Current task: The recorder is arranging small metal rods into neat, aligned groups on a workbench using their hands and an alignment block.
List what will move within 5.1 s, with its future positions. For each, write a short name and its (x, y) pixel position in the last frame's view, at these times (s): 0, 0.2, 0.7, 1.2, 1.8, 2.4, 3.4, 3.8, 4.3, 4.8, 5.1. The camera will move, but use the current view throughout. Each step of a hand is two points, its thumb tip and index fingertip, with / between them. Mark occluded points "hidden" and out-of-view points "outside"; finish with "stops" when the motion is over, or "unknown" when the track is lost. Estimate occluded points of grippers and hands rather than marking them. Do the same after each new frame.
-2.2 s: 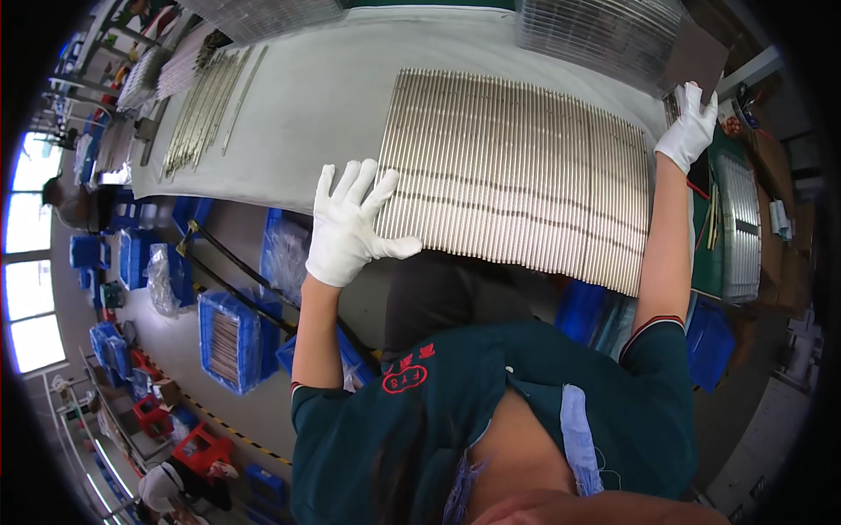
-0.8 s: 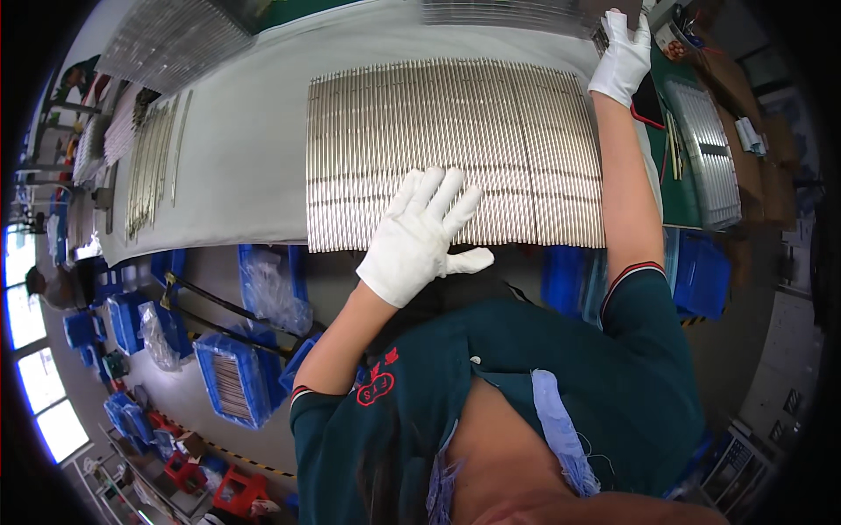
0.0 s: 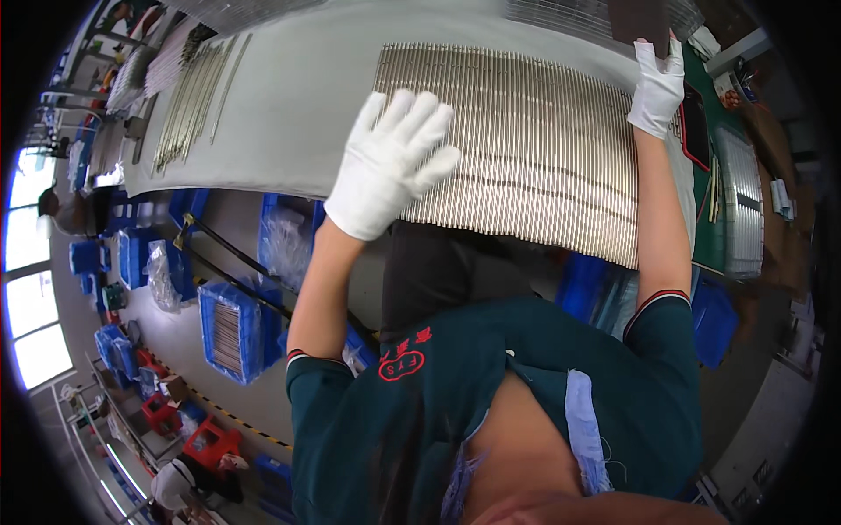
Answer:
dark brown alignment block: (639, 20) (636, 10) (652, 17) (650, 16) (645, 15) (647, 17) (644, 17) (641, 25) (643, 32) (636, 33) (637, 40)
row of shiny metal rods: (513, 144) (502, 143) (502, 151) (507, 142) (502, 141) (501, 140) (496, 139) (504, 145) stops
left hand: (456, 155)/(449, 122) (425, 117)/(420, 83) (407, 116)/(415, 85) (470, 123)/(473, 79) (422, 115)/(427, 81) (450, 247)/(420, 184) (423, 255)/(394, 197) (410, 240)/(374, 184) (444, 258)/(418, 199) (463, 270)/(439, 207) (446, 265)/(433, 210)

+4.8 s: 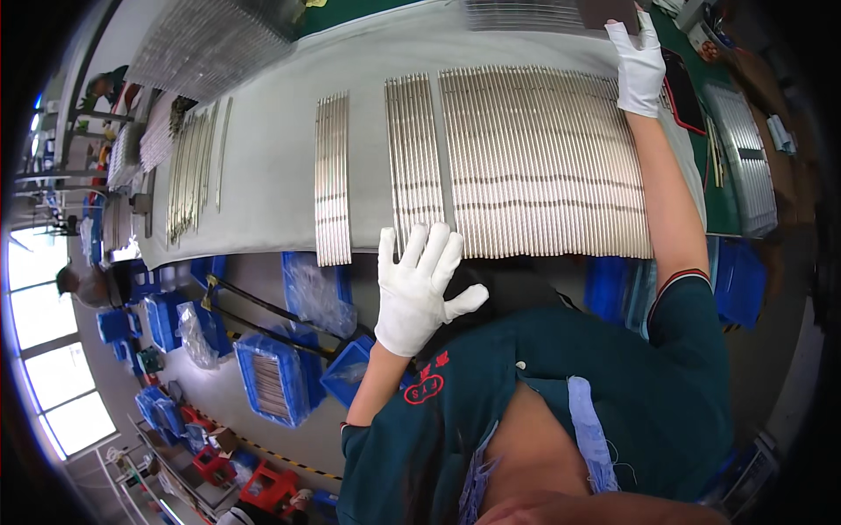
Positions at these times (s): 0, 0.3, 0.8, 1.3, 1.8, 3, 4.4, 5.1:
row of shiny metal rods: (506, 163) (506, 163) (506, 165) (504, 162) (505, 165) (496, 163) (523, 166) (515, 159)
left hand: (486, 290)/(452, 234) (470, 288)/(447, 238) (510, 293)/(501, 238) (463, 285)/(452, 236) (504, 288)/(501, 242) (500, 285)/(504, 234) (562, 284)/(586, 232) (572, 284)/(594, 231)
right hand: (613, 26)/(633, 9) (613, 24)/(631, 6) (605, 20)/(625, 2) (605, 21)/(624, 1) (616, 19)/(635, 6) (617, 14)/(632, 2) (636, 6)/(642, 2) (644, 9)/(653, 4)

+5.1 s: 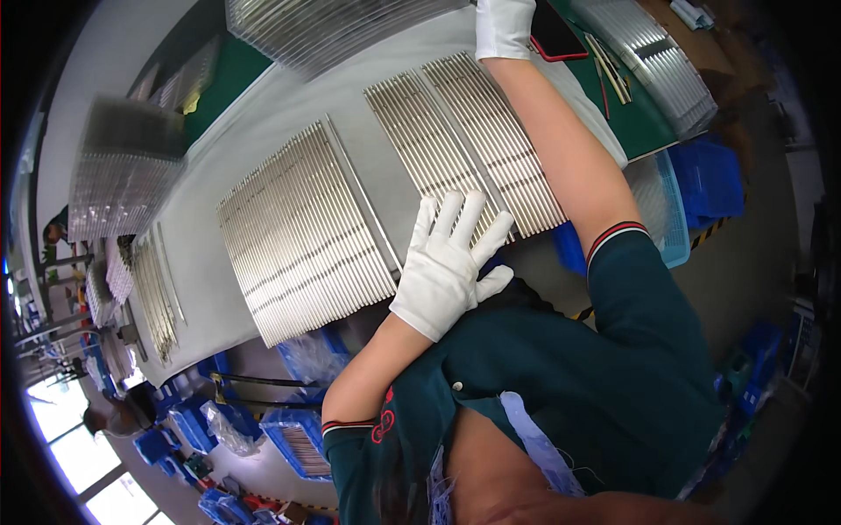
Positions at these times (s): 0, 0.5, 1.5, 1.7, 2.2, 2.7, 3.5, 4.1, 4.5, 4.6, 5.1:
row of shiny metal rods: (394, 184) (388, 188) (352, 204) (353, 203) (352, 205) (367, 199) (360, 204) (353, 207) (369, 196) (371, 195) (366, 199)
left hand: (503, 275)/(501, 215) (537, 260)/(520, 184) (422, 296)/(386, 253) (375, 314)/(332, 286) (383, 298)/(338, 269) (396, 293)/(349, 256) (400, 290)/(357, 255) (352, 310)/(291, 283) (357, 294)/(302, 268) (377, 294)/(319, 260) (369, 305)/(315, 277)
right hand: outside outside (419, 35)/(407, 6) (419, 25)/outside (402, 208)/(367, 167) (464, 186)/(429, 141) (397, 218)/(353, 184) (327, 251)/(292, 233) (400, 270)/(353, 237) (418, 286)/(368, 253) (461, 249)/(429, 189)

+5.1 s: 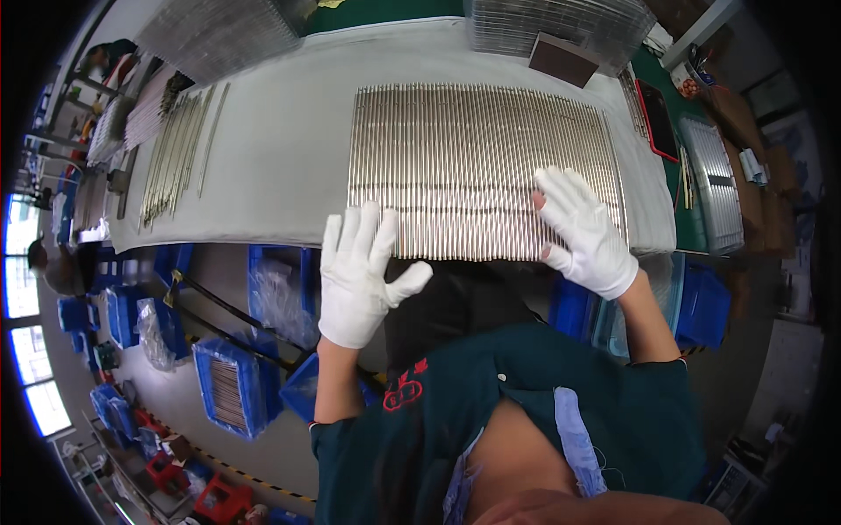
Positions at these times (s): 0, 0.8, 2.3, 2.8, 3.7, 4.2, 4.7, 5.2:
dark brown alignment block: (562, 62) (562, 62) (470, 91) (421, 70) (389, 79) (440, 69) (414, 74) (563, 50)
row of shiny metal rods: (484, 171) (481, 170) (465, 170) (474, 171) (458, 176) (464, 170) (458, 177) (467, 168)
left hand: (428, 268)/(389, 215) (446, 279)/(424, 234) (398, 279)/(380, 232) (421, 193)/(384, 141) (432, 195)/(385, 133) (434, 194)/(390, 134) (432, 193)/(387, 134) (414, 187)/(376, 126)
right hand: (538, 255)/(535, 193) (539, 230)/(537, 174) (499, 118)/(481, 67) (451, 87)/(432, 43) (428, 81)/(395, 55) (466, 79)/(441, 48) (439, 81)/(414, 54) (584, 68)/(583, 29)

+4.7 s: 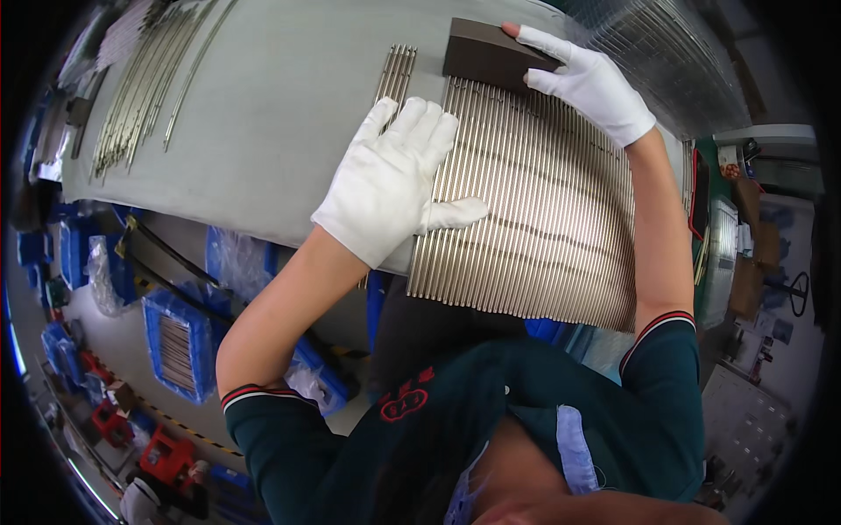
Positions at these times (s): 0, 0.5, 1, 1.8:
dark brown alignment block: (495, 56) (648, 97) (666, 136) (666, 136)
row of shiny metal rods: (510, 197) (531, 197) (538, 201) (545, 204)
left hand: (479, 209)/(441, 118) (461, 197)/(435, 106) (495, 247)/(482, 164) (550, 303)/(560, 227)
right hand: (518, 75)/(499, 31) (660, 123)/(674, 86) (676, 156)/(708, 140) (684, 161)/(716, 163)

